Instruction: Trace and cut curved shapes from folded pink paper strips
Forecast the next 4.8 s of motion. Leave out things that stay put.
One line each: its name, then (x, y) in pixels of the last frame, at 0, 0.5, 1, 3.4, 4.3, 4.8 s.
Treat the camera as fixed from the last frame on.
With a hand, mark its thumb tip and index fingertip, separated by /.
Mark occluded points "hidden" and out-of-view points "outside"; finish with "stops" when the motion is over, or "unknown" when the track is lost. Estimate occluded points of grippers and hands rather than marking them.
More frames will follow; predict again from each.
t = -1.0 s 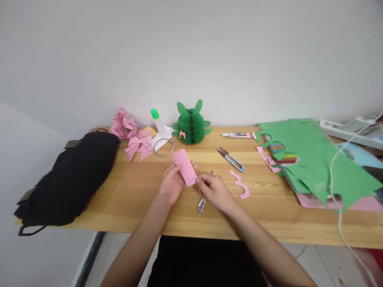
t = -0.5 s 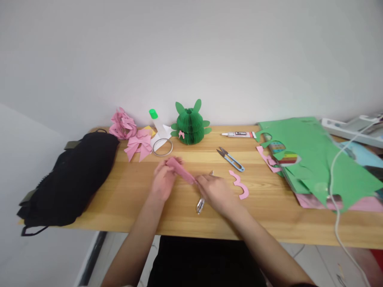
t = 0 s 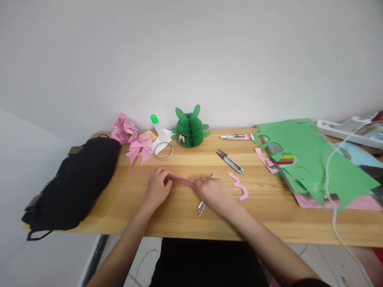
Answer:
folded pink paper strips: (181, 180) (180, 178) (174, 182) (134, 183) stops
green paper sheets with cutouts: (312, 159) (312, 159) (312, 159) (312, 159) (314, 159) (321, 160)
left hand: (168, 180)/(174, 177) (170, 178)/(168, 171) (172, 189)/(168, 185) (171, 170)/(175, 170) (288, 200)/(297, 196) (292, 191)/(306, 189)
right hand: (200, 186)/(198, 189) (193, 188)/(189, 196) (181, 195)/(181, 202) (187, 255)/(181, 250) (321, 218)/(311, 207) (322, 212)/(318, 205)

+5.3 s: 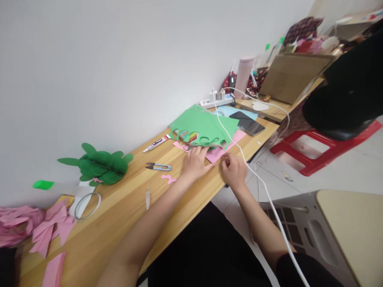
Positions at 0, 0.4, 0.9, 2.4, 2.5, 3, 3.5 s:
large pink paper sheet: (230, 143) (230, 143) (230, 143) (227, 146) (227, 145) (226, 147) (225, 149)
left hand: (213, 162)/(210, 148) (211, 157)/(211, 157) (209, 153)/(211, 158) (219, 146)/(225, 141) (218, 145)/(226, 141) (218, 144)/(227, 139) (218, 146)/(226, 142)
right hand: (225, 159)/(222, 159) (226, 160)/(222, 160) (224, 160)/(220, 158) (217, 151)/(224, 145) (217, 150)/(225, 145) (221, 151)/(228, 145) (224, 147)/(228, 149)

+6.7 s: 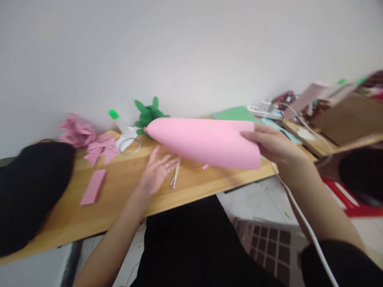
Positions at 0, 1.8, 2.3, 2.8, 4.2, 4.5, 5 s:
white pen: (175, 174) hidden (180, 165) (213, 146) hidden hidden hidden
blue thread snips: (192, 144) (192, 144) (192, 144) (192, 144) (192, 146) (190, 143) (190, 131)
large pink paper sheet: (203, 142) hidden hidden (156, 186) (158, 186) (156, 184) (158, 182)
right hand: (238, 132)/(233, 131) (225, 200)/(215, 205) (172, 182)/(174, 177) (219, 151)/(214, 144) (197, 150)/(199, 152) (196, 146)/(196, 140) (199, 153)/(196, 150)

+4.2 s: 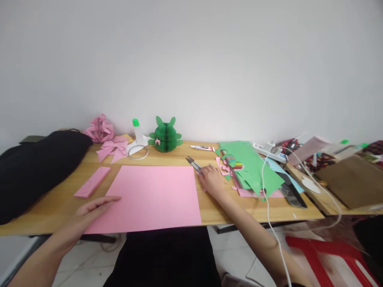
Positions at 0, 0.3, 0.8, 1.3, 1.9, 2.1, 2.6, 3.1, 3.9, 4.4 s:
blue thread snips: (195, 166) (194, 162) (197, 152) stops
large pink paper sheet: (153, 198) (152, 194) (154, 193) (154, 188) (163, 189) (163, 189) (164, 186) (165, 189) (165, 174) (170, 184)
left hand: (114, 198)/(117, 197) (113, 198)/(118, 196) (113, 204)/(114, 199) (112, 202)/(111, 198) (116, 195)/(114, 191) (116, 195)/(114, 192) (118, 196)/(117, 193) (132, 209)/(124, 194) (134, 206)/(123, 187) (140, 192)/(144, 186)
right hand: (199, 172)/(200, 175) (198, 167)/(199, 161) (200, 175)/(197, 171) (190, 161)/(190, 157) (189, 159)/(190, 163) (191, 159)/(189, 162) (194, 156)/(193, 161) (193, 157)/(190, 159) (201, 150)/(200, 152) (188, 160)/(186, 159)

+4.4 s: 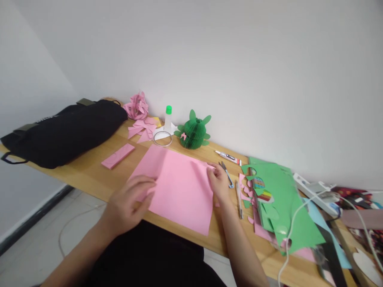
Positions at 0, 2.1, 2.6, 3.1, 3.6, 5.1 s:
large pink paper sheet: (183, 190) (172, 190) (196, 133) (213, 162) stops
left hand: (151, 190)/(157, 186) (171, 169)/(183, 161) (202, 107)/(176, 107) (196, 131)/(187, 110) (202, 131)/(190, 111) (200, 136)/(190, 116)
right hand: (209, 168)/(207, 165) (206, 166)/(210, 160) (257, 148)/(269, 125) (268, 155)/(275, 150) (272, 156)/(282, 153) (275, 154)/(272, 159)

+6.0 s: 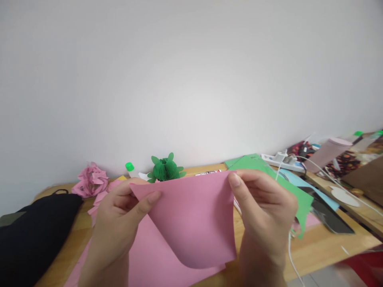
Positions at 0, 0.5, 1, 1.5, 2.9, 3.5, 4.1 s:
large pink paper sheet: (194, 219) (195, 218) (202, 232) (198, 231) (161, 280) outside (168, 286)
left hand: (158, 190)/(153, 190) (161, 189)/(156, 192) (149, 196)/(156, 205) (147, 197)/(149, 197) (163, 220)/(157, 219) (199, 254)/(203, 255) (206, 283)/(203, 258)
right hand: (228, 178)/(227, 180) (231, 175)/(230, 178) (237, 167)/(239, 169) (232, 169)/(235, 171) (216, 237)/(220, 246) outside outside

